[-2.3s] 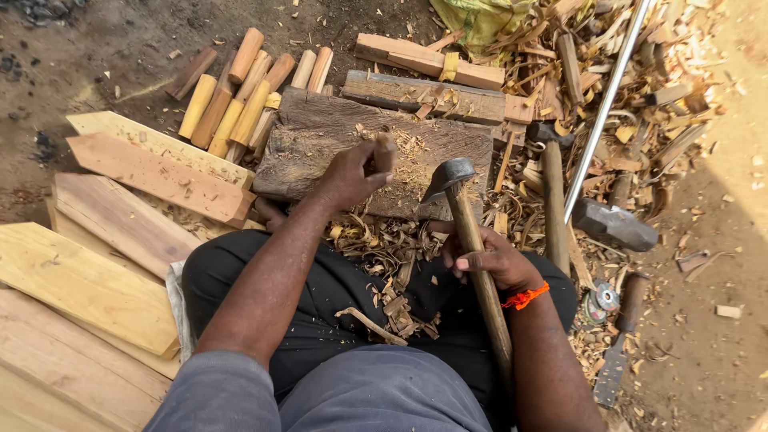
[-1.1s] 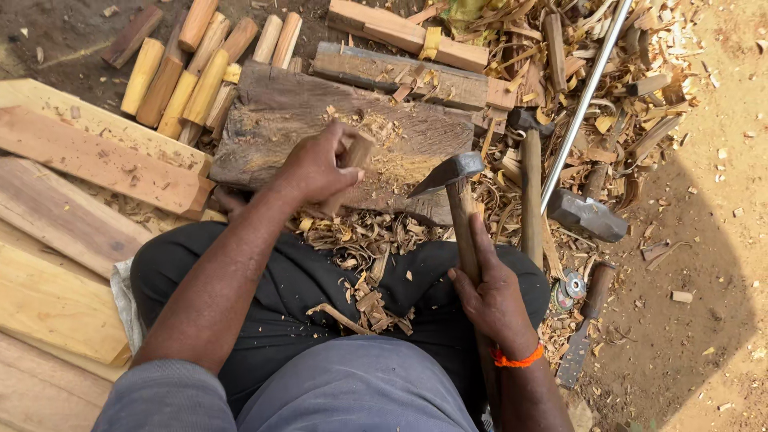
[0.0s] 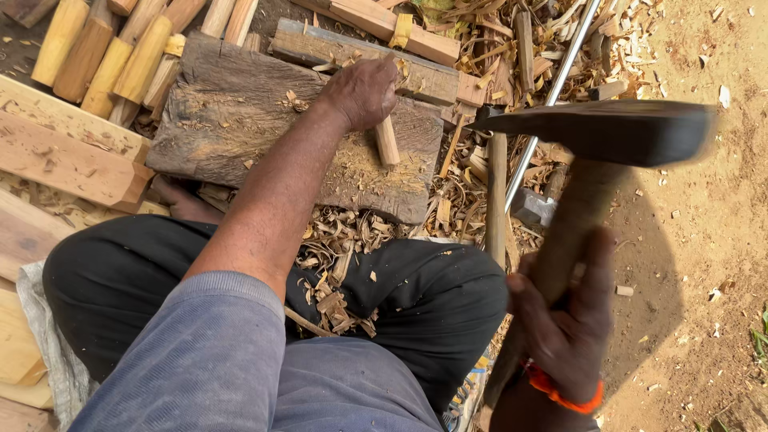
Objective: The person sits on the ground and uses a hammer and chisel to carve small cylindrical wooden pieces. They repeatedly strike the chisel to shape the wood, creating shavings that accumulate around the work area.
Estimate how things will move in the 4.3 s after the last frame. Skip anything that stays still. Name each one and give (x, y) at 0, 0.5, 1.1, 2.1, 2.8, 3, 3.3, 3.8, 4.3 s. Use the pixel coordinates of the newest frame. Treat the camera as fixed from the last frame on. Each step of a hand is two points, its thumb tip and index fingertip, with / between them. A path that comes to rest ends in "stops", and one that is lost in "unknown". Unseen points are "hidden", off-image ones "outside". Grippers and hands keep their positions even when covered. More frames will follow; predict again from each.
adze with wooden handle: (569, 234) (443, 214) (450, 214) (434, 207) (476, 220) (461, 209) (458, 211) (455, 210) (478, 212)
left hand: (387, 101)/(387, 86) (390, 95)/(381, 72) (381, 99)/(386, 79) (380, 93)/(392, 88) (376, 98)/(375, 85) (377, 96)/(375, 83) (378, 101)/(377, 85) (394, 89)/(390, 75) (378, 92)/(380, 102)
right hand: (521, 291)/(604, 237) (427, 258)/(454, 195) (437, 254)/(462, 191) (421, 245)/(441, 183) (449, 260)/(481, 200) (441, 252)/(475, 191) (444, 259)/(490, 195) (439, 247)/(468, 186) (454, 264)/(491, 202)

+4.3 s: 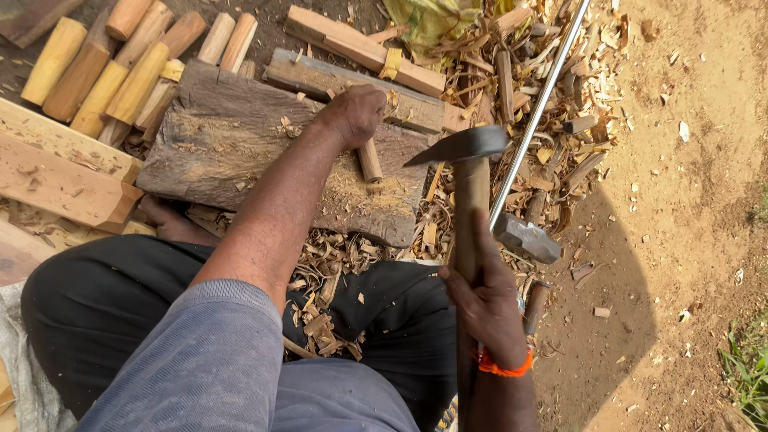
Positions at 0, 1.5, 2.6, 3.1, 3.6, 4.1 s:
adze with wooden handle: (469, 226) (457, 233) (524, 233) (517, 226) (490, 219) (443, 236)
left hand: (371, 111)/(373, 120) (361, 121)/(357, 111) (363, 125)/(369, 113) (366, 120)/(359, 121) (364, 115)/(366, 105) (363, 110)/(375, 77)
right hand: (447, 276)/(481, 216) (441, 272)/(473, 213) (483, 286)/(556, 229) (481, 283)/(544, 221) (465, 273)/(513, 215) (426, 271)/(457, 215)

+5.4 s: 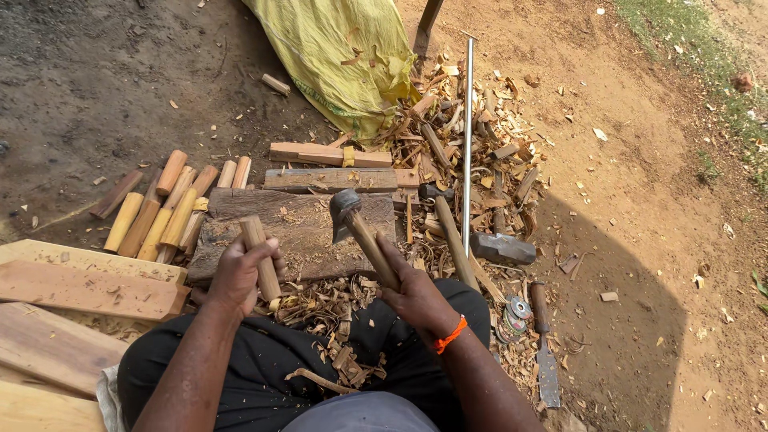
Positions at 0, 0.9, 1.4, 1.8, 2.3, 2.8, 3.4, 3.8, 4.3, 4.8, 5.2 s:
adze with wooden handle: (372, 252) (378, 278) (377, 278) (374, 273) (370, 282) (352, 281) (326, 287) (347, 282) (346, 283) (319, 284) (333, 280)
short brown wooden peg: (260, 258) (291, 239) (281, 240) (294, 250) (287, 252) (292, 259) stops
left hand: (274, 242)/(271, 236) (291, 220)/(283, 215) (263, 210)/(289, 210) (283, 222)/(291, 222) (279, 220)/(287, 228) (293, 231)/(294, 237) (288, 231)/(291, 234) (284, 228)/(287, 230) (277, 222)/(288, 235) (287, 232)/(291, 236) (285, 233)/(289, 237)
right hand: (381, 295)/(384, 234) (376, 317)/(373, 267) (375, 314)/(370, 267) (369, 305)/(369, 243) (367, 303)/(361, 247) (351, 308)/(340, 247) (327, 311)/(309, 252) (343, 303)/(329, 244) (349, 305)/(332, 251) (327, 304)/(297, 250) (335, 302)/(310, 248)

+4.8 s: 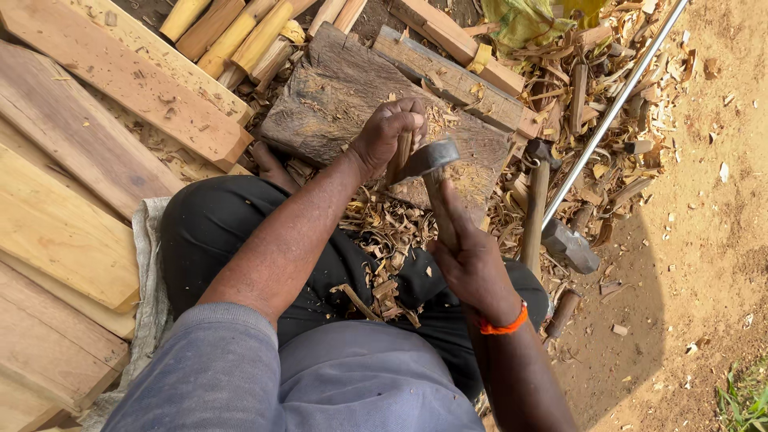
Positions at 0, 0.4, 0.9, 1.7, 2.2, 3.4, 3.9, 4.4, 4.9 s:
adze with wooden handle: (445, 218) (476, 233) (481, 241) (474, 220) (453, 220) (477, 225) (501, 235) (501, 239) (482, 226)
left hand: (420, 122)/(418, 128) (416, 122)/(415, 128) (415, 123)/(411, 130) (425, 121)/(417, 127) (419, 105)/(417, 126) (424, 119)/(422, 124) stops
right hand: (435, 240)/(450, 169) (454, 249)/(480, 184) (448, 251)/(472, 190) (454, 244)/(484, 178) (443, 245)/(457, 190) (454, 249)/(477, 176) (472, 251)/(524, 175) (466, 256)/(521, 190) (460, 244)/(495, 177)

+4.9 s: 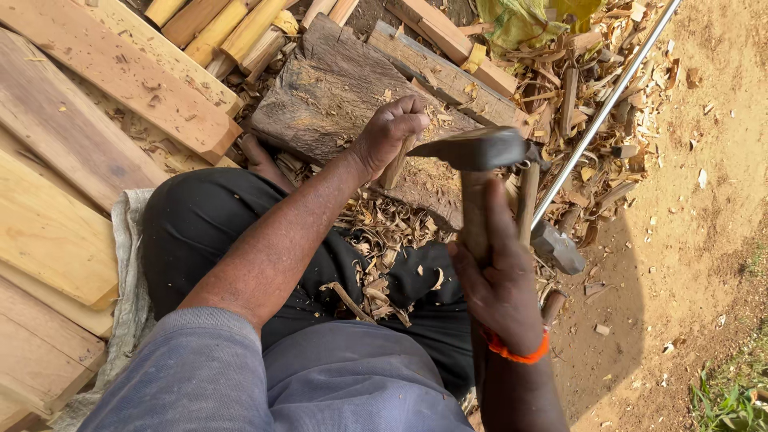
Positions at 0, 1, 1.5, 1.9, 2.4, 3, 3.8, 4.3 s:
adze with wooden handle: (476, 228) (443, 227) (429, 224) (446, 233) (462, 230) (432, 226) (500, 243) (483, 230)
right hand: (454, 245)/(491, 178) (436, 252)/(448, 189) (419, 248)/(434, 186) (435, 256)/(453, 195) (442, 249)/(475, 190) (424, 246)/(439, 184) (472, 260)/(523, 194) (462, 250)/(501, 188)

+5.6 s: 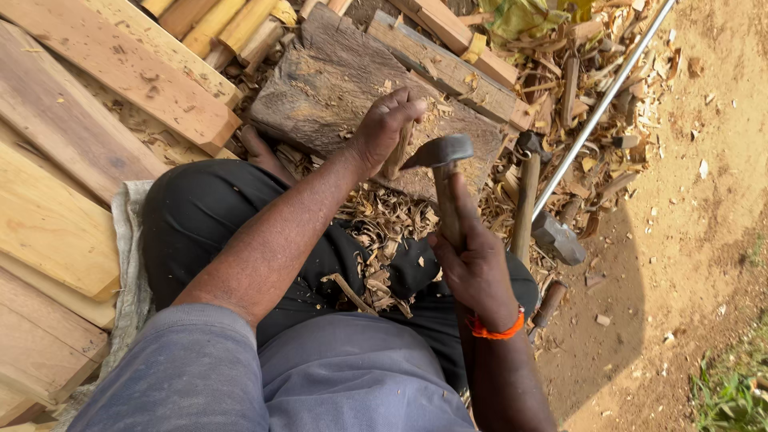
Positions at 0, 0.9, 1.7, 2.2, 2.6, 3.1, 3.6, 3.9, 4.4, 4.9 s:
adze with wooden handle: (450, 218) (441, 219) (430, 217) (437, 225) (457, 229) (486, 232) (489, 234) (494, 230) (476, 220) (476, 230)
right hand: (431, 238)/(457, 177) (427, 240)/(445, 174) (422, 239)/(434, 175) (430, 242)/(444, 181) (437, 244)/(469, 185) (460, 245)/(506, 179) (464, 246)/(508, 174) (468, 246)/(513, 179) (453, 247)/(483, 184) (454, 256)/(491, 193)

